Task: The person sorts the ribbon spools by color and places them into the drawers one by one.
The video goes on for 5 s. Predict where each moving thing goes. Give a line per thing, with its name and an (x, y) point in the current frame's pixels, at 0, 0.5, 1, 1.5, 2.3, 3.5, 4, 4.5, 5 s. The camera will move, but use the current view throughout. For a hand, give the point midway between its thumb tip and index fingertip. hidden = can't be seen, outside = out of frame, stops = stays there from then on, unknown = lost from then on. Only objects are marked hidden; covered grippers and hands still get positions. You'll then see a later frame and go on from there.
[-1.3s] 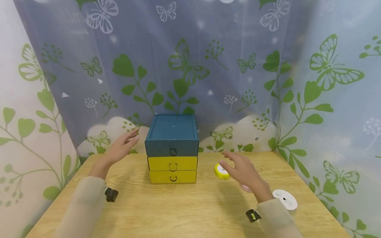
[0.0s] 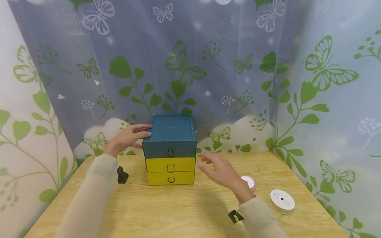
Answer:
blue drawer with loop handle: (170, 149) (170, 149) (170, 149) (170, 149) (169, 150) (168, 159) (168, 164) (168, 170) (168, 173)
right hand: (197, 158) (190, 157) (180, 156) (174, 154) (172, 153) (174, 166) (175, 173) (175, 181) (174, 186)

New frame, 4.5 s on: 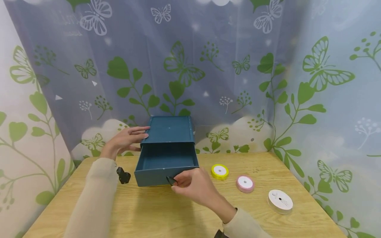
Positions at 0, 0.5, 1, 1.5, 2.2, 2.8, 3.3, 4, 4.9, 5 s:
pink ribbon spool: (245, 184) (245, 184) (245, 184) (245, 184) (245, 184) (245, 184) (245, 184) (243, 183) (237, 176) (236, 174)
right hand: (174, 182) (173, 187) (171, 192) (174, 189) (215, 155) (235, 159) (240, 170) (238, 181) (233, 175) (232, 173)

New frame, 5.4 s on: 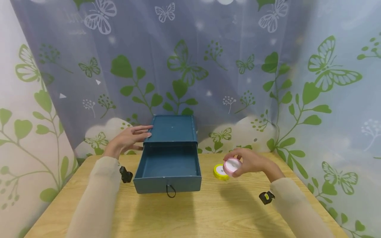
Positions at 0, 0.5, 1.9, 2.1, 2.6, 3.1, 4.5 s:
pink ribbon spool: (232, 166) (219, 154) (184, 153) (183, 153) (174, 152) (167, 152) (167, 168)
right hand: (227, 166) (213, 156) (180, 154) (178, 155) (170, 153) (163, 153) (161, 158)

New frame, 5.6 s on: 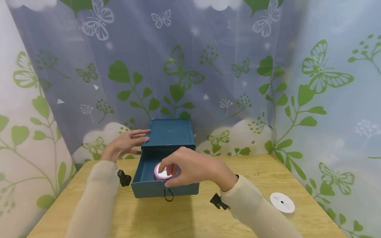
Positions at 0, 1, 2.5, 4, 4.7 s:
blue drawer with loop handle: (166, 180) (166, 180) (167, 180) (167, 162) (168, 156)
right hand: (165, 178) (170, 194) (173, 192) (171, 168) (172, 161)

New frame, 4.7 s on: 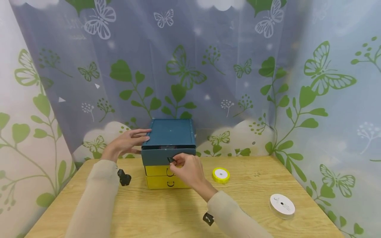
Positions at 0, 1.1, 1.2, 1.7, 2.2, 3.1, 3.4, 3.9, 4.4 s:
right hand: (173, 161) (173, 157) (173, 157) (173, 156) (174, 165) (171, 172) (170, 172) (172, 171) (173, 173)

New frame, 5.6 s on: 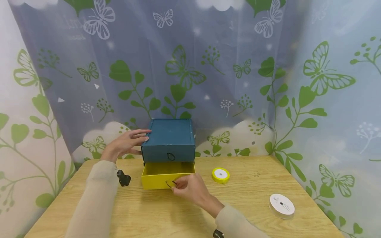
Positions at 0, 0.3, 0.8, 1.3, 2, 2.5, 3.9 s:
yellow drawer with loop handle: (168, 178) (168, 181) (168, 186) (167, 191) stops
right hand: (174, 184) (174, 188) (173, 195) (172, 202) (173, 204) (174, 206) (254, 194)

